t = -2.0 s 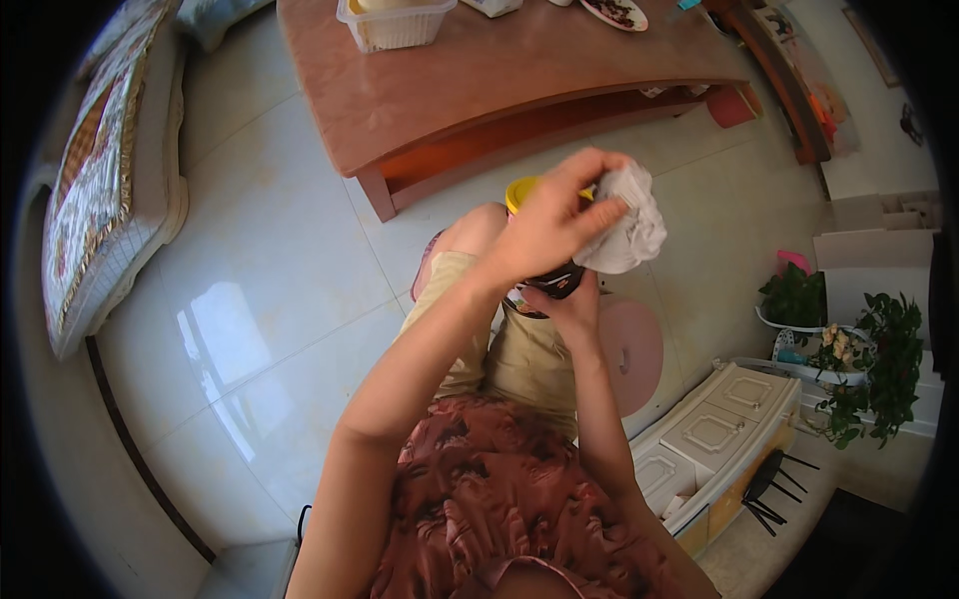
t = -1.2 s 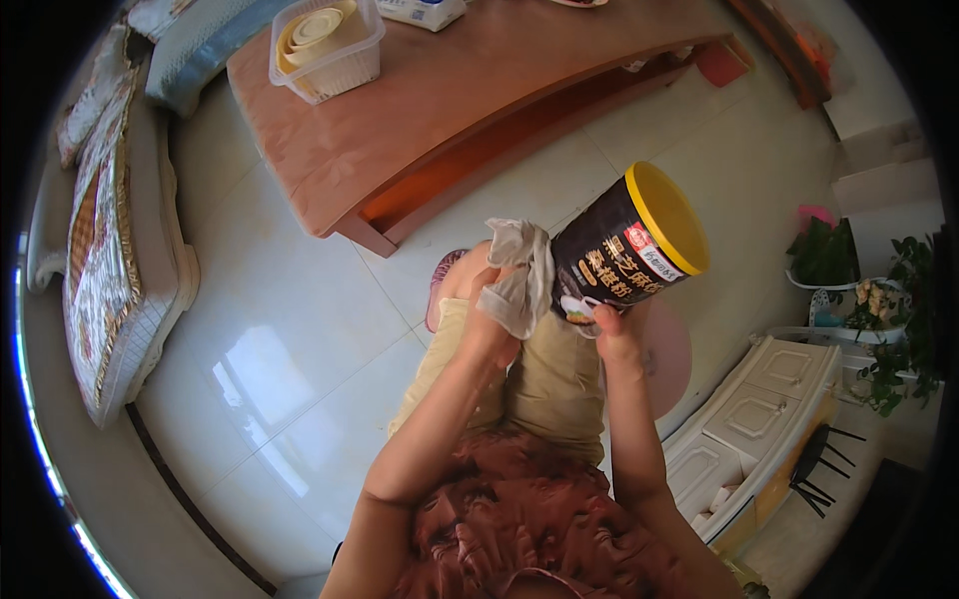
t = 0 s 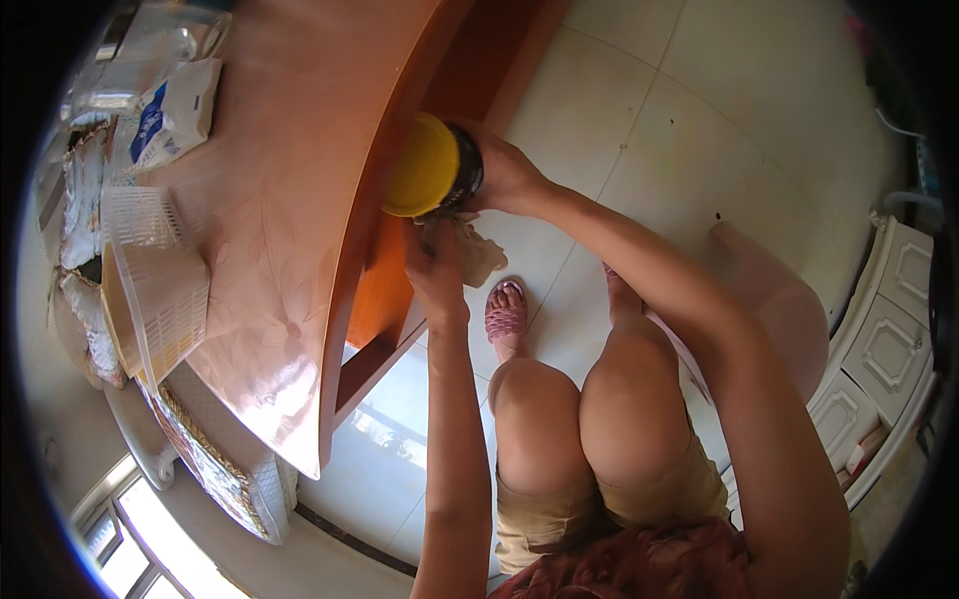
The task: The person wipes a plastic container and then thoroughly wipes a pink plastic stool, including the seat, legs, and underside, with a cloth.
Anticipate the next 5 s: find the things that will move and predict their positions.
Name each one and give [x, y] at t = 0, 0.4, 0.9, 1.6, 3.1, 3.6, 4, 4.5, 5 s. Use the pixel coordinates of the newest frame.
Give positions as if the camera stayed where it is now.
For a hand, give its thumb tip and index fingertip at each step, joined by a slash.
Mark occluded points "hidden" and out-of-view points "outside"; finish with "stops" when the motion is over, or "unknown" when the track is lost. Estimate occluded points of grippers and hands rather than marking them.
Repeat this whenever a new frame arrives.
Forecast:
black canister with yellow lid: [430, 168] [406, 162] [394, 179] stops
white wiping cloth: [470, 252] [455, 233] [524, 284] outside [753, 346] [658, 383] [620, 424] [582, 409] [673, 328]
pink plastic stool: [764, 314] [764, 314] [764, 314] [764, 314] [754, 337] [667, 363] [664, 378] [659, 383] [653, 389]
left hand: [447, 221]/[414, 197] [421, 207]/[405, 192] [495, 280]/[471, 226] outside [646, 409]/[642, 388] [596, 396]/[577, 376] [561, 387]/[560, 357] [568, 395]/[573, 368] [572, 399]/[572, 369]
right hand: [449, 207]/[444, 121] [433, 177]/[421, 118] [551, 267]/[534, 255] outside/[737, 596] [749, 346]/[764, 331] [651, 398]/[669, 372] [634, 429]/[625, 414] [615, 412]/[596, 400] [675, 329]/[663, 304]

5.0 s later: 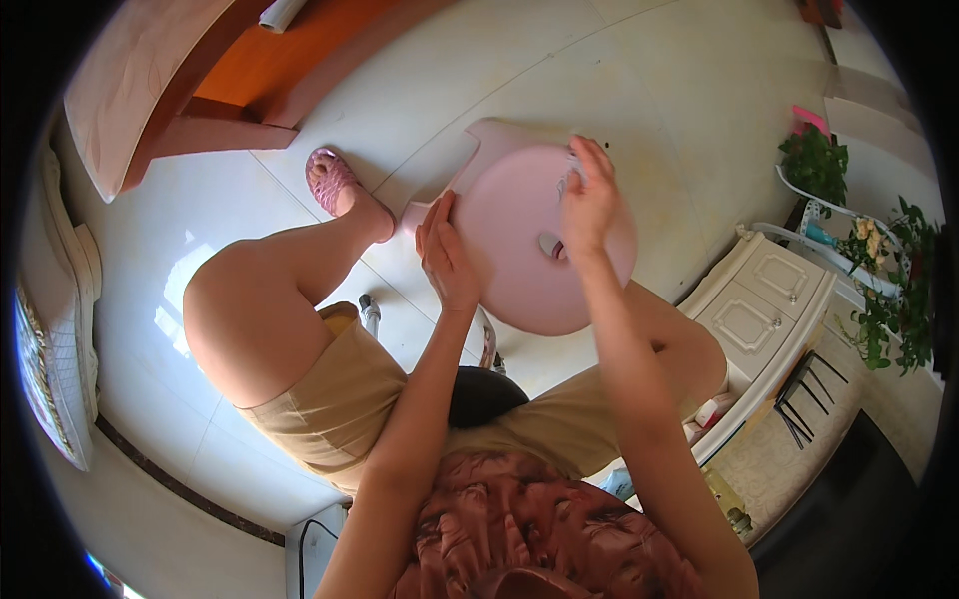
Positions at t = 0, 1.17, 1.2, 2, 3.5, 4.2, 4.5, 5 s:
white wiping cloth: [569, 177] [587, 360] [584, 355] [577, 270] [470, 242] [559, 302] [613, 254] [603, 276]
pink plastic stool: [536, 235] [569, 259] [569, 259] [535, 236] [542, 241] [539, 236] [531, 236] [512, 237]
left hand: [444, 222]/[449, 196] [535, 340]/[547, 321] [532, 334]/[542, 316] [445, 211]/[441, 185] [432, 180]/[442, 157] [504, 212]/[508, 174] [497, 213]/[502, 177] [411, 157]/[428, 173]
right hand: [570, 182]/[569, 146] [622, 376]/[625, 342] [615, 369]/[624, 335] [570, 291]/[591, 261] [492, 254]/[463, 245] [576, 327]/[558, 311] [612, 284]/[607, 265] [614, 257]/[604, 249]

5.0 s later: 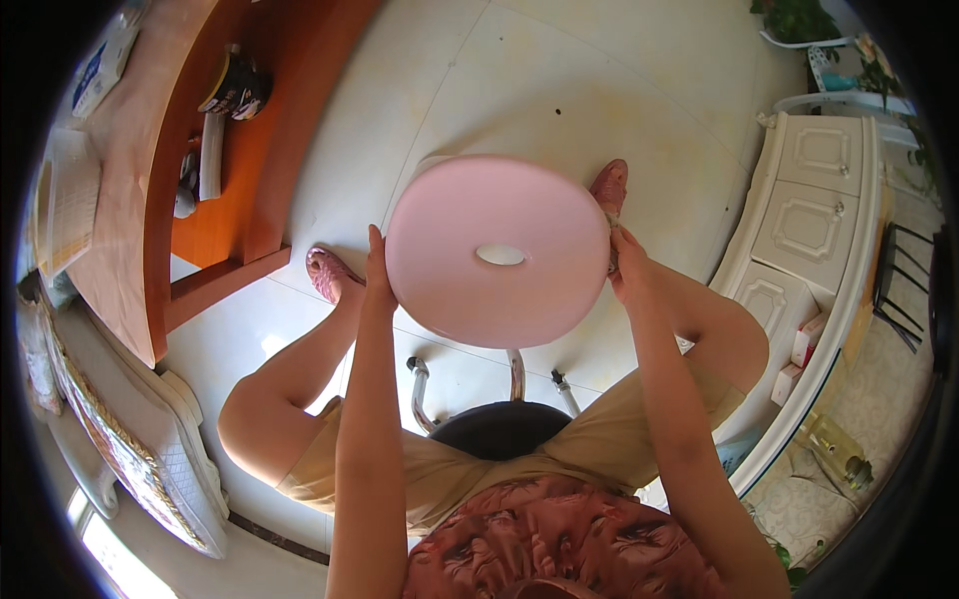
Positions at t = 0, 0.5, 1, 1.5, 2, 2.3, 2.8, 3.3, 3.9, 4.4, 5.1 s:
white wiping cloth: [613, 249] [651, 230] [789, 308] [797, 307] outside hidden hidden hidden outside [139, 486] outside
pink plastic stool: [499, 252] [478, 277] [473, 387] [414, 372] [397, 471] [425, 444] [496, 455] [469, 458] [396, 401] [391, 383] [456, 431]
left hand: [371, 228]/[401, 230] [296, 335]/[357, 296] [252, 551]/[260, 478] [249, 539]/[325, 512] [311, 582]/[371, 518] [313, 542]/[373, 508] [351, 584]/[401, 518] outside/[376, 483] [303, 555]/[359, 469] [254, 528]/[316, 420] [279, 527]/[303, 449]
right hand: [613, 223]/[604, 219] [656, 240]/[637, 219] [785, 338]/[782, 276] [798, 334]/[805, 287] unknown

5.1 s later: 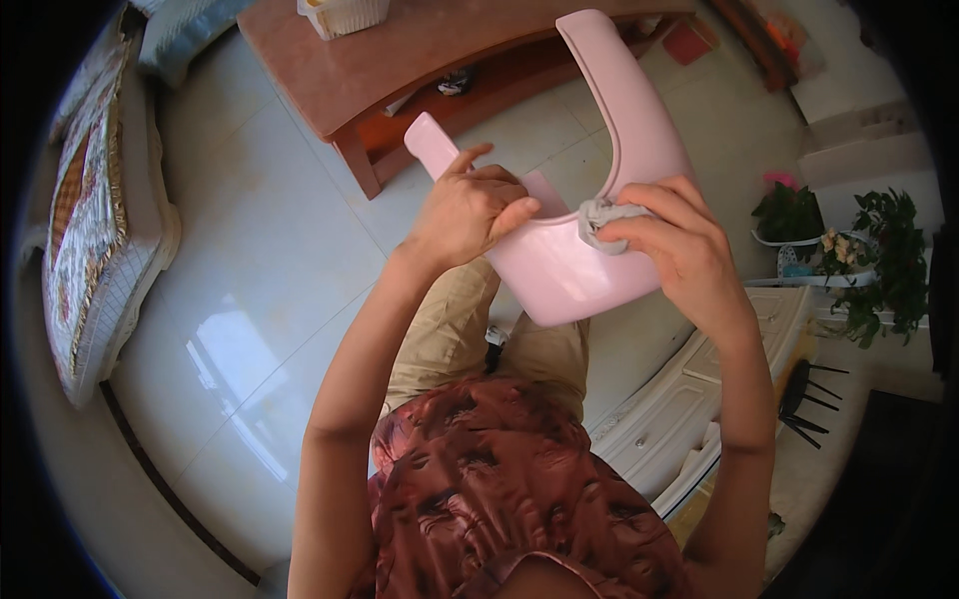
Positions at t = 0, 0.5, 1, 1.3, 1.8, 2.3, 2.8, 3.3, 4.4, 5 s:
white wiping cloth: [605, 225] [595, 278] [578, 267] [697, 214] [761, 260] [729, 183] [708, 217] [701, 262] [615, 195] [453, 199]
pink plastic stool: [584, 240] [648, 236] [650, 223] [618, 233] [692, 287] [667, 235] [646, 208] [627, 171] [604, 179] [618, 184]
left hand: [533, 198]/[520, 205] [582, 231]/[559, 239] [581, 195]/[550, 216] [595, 171]/[554, 170] [691, 261]/[645, 269] [669, 180]/[616, 192] [679, 135]/[638, 137] [733, 240]/[677, 145] [597, 270]/[583, 209] [590, 239]/[571, 183]
right hand: [638, 241]/[615, 225] [620, 301]/[596, 273] [621, 287]/[597, 262] [715, 238]/[705, 215] [768, 288]/[781, 255] [732, 210]/[741, 179] [710, 233]/[714, 193] [708, 239]/[699, 199] [632, 214]/[622, 157] [490, 197]/[452, 174]

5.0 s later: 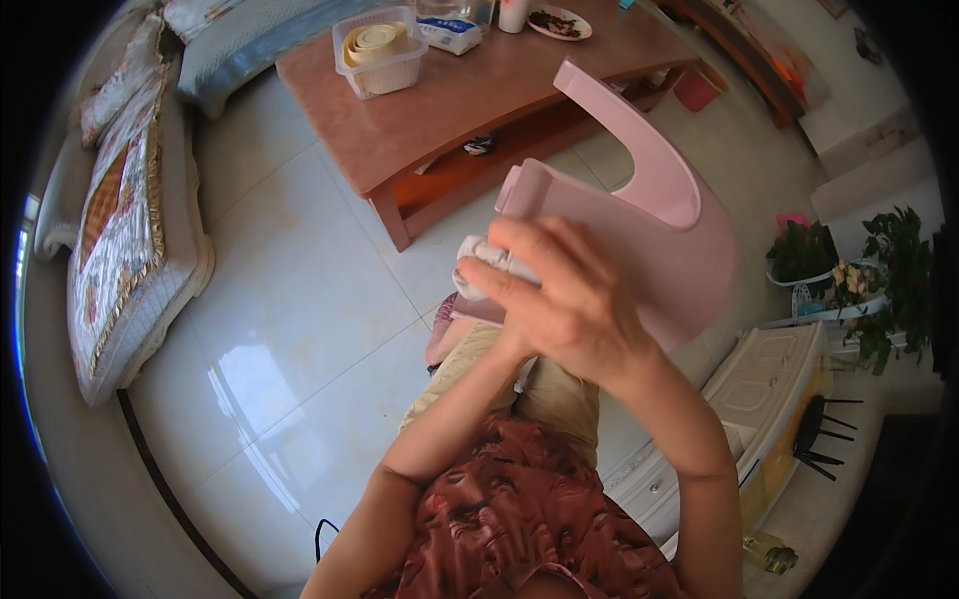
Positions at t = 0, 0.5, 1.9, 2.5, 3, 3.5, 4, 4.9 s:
white wiping cloth: [482, 267] [483, 274] [579, 204] [498, 229] [520, 241] [527, 261] [492, 208] [683, 221]
pink plastic stool: [622, 247] [613, 234] [655, 258] [628, 235] [622, 232] [613, 218] [616, 215] [625, 243]
left hand: [597, 297]/[582, 247] [616, 280]/[595, 225] [540, 147]/[557, 178] [536, 120]/[551, 140] [545, 127]/[554, 140] [545, 123]/[560, 137] [523, 126]/[534, 131] [554, 135]/[555, 113]
right hand: [511, 265]/[482, 248] [510, 279]/[488, 256] [584, 210]/[583, 184] [518, 253]/[509, 237] [527, 266]/[525, 251] [545, 270]/[535, 249] [534, 239]/[523, 202] [695, 208]/[699, 192]

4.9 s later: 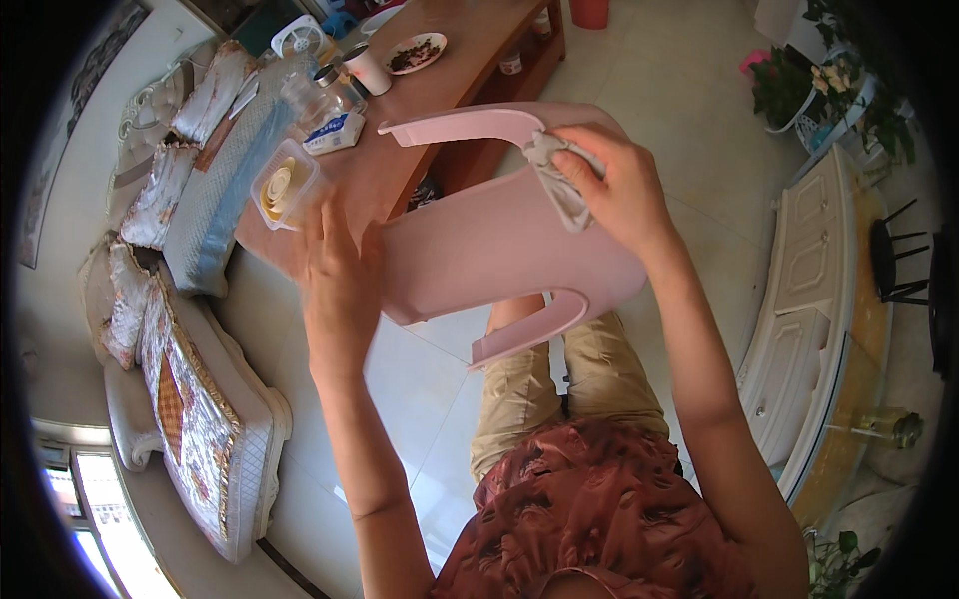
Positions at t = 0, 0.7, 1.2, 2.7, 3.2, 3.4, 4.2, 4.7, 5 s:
white wiping cloth: [562, 177] [601, 136] [579, 215] [612, 107] [544, 215] [576, 314] [586, 237] [463, 254] [547, 236]
pink plastic stool: [517, 240] [582, 247] [516, 219] [529, 206] [517, 204] [516, 207] [515, 238] [525, 244] [536, 233]
left hand: [378, 214]/[373, 193] [469, 230]/[471, 238] [483, 162]/[474, 171] [474, 148]/[469, 157] [466, 143]/[459, 152] [463, 140]/[457, 149] [444, 167]/[433, 192] [440, 176]/[435, 202] [498, 209]/[468, 175]
right hand: [562, 157]/[559, 137] [611, 152]/[589, 134] [592, 225]/[573, 207] [627, 103]/[612, 72] [567, 252]/[546, 236] [573, 334]/[553, 335] [615, 225]/[573, 211] [479, 252]/[460, 167] [532, 193]/[523, 185]

